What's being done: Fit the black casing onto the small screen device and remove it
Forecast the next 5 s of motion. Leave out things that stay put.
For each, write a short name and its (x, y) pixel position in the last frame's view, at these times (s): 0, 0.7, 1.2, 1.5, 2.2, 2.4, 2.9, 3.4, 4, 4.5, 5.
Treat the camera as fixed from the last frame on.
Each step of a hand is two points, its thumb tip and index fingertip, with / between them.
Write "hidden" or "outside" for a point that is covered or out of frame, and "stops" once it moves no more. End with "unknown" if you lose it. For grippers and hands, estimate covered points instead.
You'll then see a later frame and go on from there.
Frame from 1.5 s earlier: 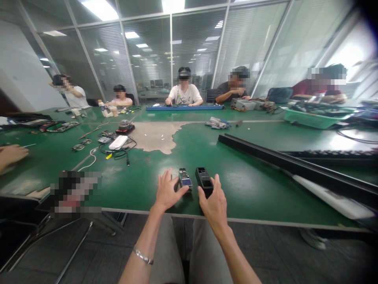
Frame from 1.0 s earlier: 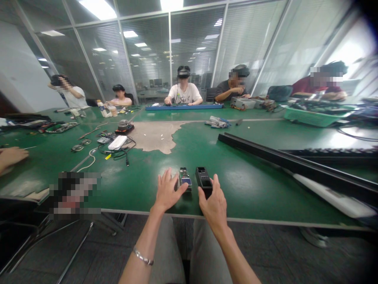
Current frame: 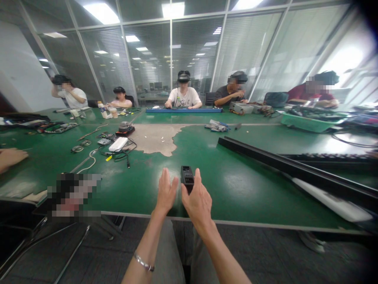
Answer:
black plastic casing: (188, 178) (188, 182) (192, 173) (207, 178) (207, 184) (207, 184) (193, 174) (187, 179) (188, 181) (188, 181) (205, 174)
right hand: (186, 185)/(199, 169) (185, 187)/(198, 173) (189, 179)/(205, 165) (204, 183)/(221, 171) (203, 191)/(218, 179) (203, 191)/(216, 178) (192, 180)/(201, 167) (185, 183)/(193, 170) (186, 187)/(197, 174) (185, 187)/(196, 174) (203, 181)/(214, 170)

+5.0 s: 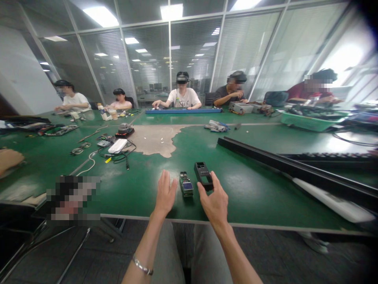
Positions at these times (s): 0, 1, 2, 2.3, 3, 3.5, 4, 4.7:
black plastic casing: (204, 175) (202, 184) (185, 180) (185, 184) (186, 182) (196, 169) (201, 182) (199, 182)
left hand: (175, 180)/(169, 171) (175, 180)/(170, 172) (173, 180)/(167, 171) (173, 180)/(167, 171) (174, 180)/(168, 171) (173, 180)/(168, 171) (170, 183)/(167, 171) (177, 186)/(177, 181)
right hand: (201, 183)/(212, 171) (200, 191)/(209, 180) (183, 186)/(191, 174) (183, 191)/(191, 178) (184, 188)/(193, 176) (194, 177)/(207, 164) (199, 187)/(209, 175) (197, 189)/(206, 178)

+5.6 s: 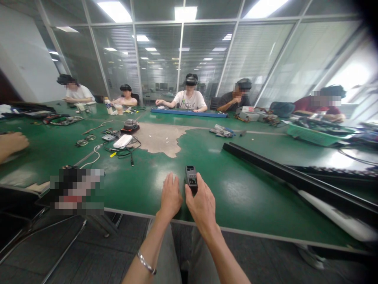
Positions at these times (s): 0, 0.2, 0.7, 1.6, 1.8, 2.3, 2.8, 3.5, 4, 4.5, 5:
black plastic casing: (191, 179) (191, 182) (192, 183) (211, 185) (211, 185) (211, 184) (199, 178) (191, 182) (192, 183) (211, 176) (213, 186)
left hand: (177, 188)/(178, 178) (177, 187)/(178, 177) (180, 188)/(182, 182) (183, 197)/(186, 183) (188, 200)/(188, 184) (191, 199)/(189, 183) (189, 199)/(189, 184) (178, 194)/(176, 174) (179, 193)/(178, 176) (191, 201)/(185, 180) (194, 198)/(186, 183)
right hand: (189, 186)/(198, 173) (189, 188)/(198, 177) (188, 189)/(198, 179) (208, 191)/(219, 182) (209, 193)/(219, 181) (209, 192)/(218, 182) (198, 185)/(208, 175) (191, 189)/(199, 178) (189, 190)/(200, 177) (209, 182)/(223, 171) (211, 192)/(224, 183)

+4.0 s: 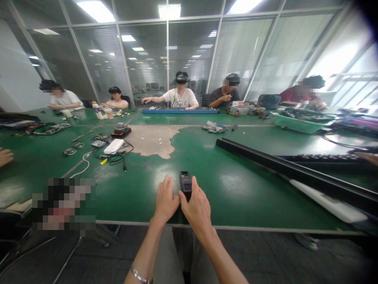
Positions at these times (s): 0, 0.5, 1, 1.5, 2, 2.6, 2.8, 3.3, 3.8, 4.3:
black plastic casing: (186, 185) (204, 175) (207, 185) (207, 186) (205, 179) (191, 178) (190, 177) (190, 180) (191, 185) (189, 182)
left hand: (174, 196)/(172, 178) (186, 203)/(179, 182) (189, 200)/(180, 185) (188, 198)/(183, 186) (186, 197)/(180, 184) (179, 197)/(183, 188) (179, 198)/(184, 187) (175, 195)/(178, 182) (180, 197)/(180, 183) (181, 196)/(180, 183)
right hand: (183, 192)/(194, 178) (202, 182)/(216, 170) (205, 192)/(217, 181) (206, 193)/(216, 183) (204, 186)/(215, 177) (188, 184)/(198, 174) (188, 184)/(197, 174) (189, 185)/(196, 174) (190, 194)/(196, 180) (186, 189)/(194, 177)

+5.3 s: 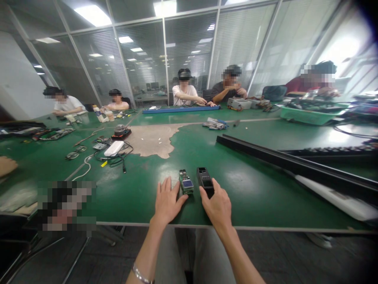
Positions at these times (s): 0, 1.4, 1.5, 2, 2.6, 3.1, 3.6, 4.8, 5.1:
black plastic casing: (206, 181) (184, 176) (184, 178) (184, 181) (198, 174) (200, 181) (202, 181) (183, 182) (184, 181)
left hand: (187, 195)/(180, 181) (180, 198)/(175, 181) (180, 199)/(174, 180) (180, 196)/(175, 181) (186, 196)/(178, 181) unknown
right hand: (203, 188)/(213, 179) (183, 181)/(190, 171) (183, 182)/(190, 172) (184, 189)/(191, 177) (197, 182)/(207, 171) (200, 189)/(208, 178) (201, 185)/(211, 177) (183, 189)/(190, 178) (182, 186)/(190, 180)

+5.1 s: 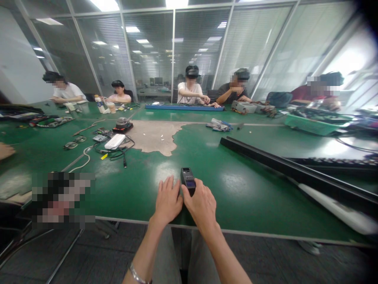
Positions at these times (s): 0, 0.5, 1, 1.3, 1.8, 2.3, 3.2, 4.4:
black plastic casing: (188, 181) (199, 171) (206, 183) (206, 183) (205, 184) (195, 175) (187, 182) hidden
left hand: (180, 195)/(180, 181) (183, 197)/(181, 181) (190, 195)/(182, 181) (189, 194)/(183, 181) (187, 196)/(182, 182) (180, 192)/(179, 181) (179, 194)/(178, 181) (191, 198)/(181, 182)
right hand: (187, 186)/(194, 181) (198, 178)/(208, 170) (205, 189)/(215, 181) (204, 189)/(216, 179) (205, 191)/(214, 180) (195, 180)/(202, 169) (185, 188)/(193, 180) unknown

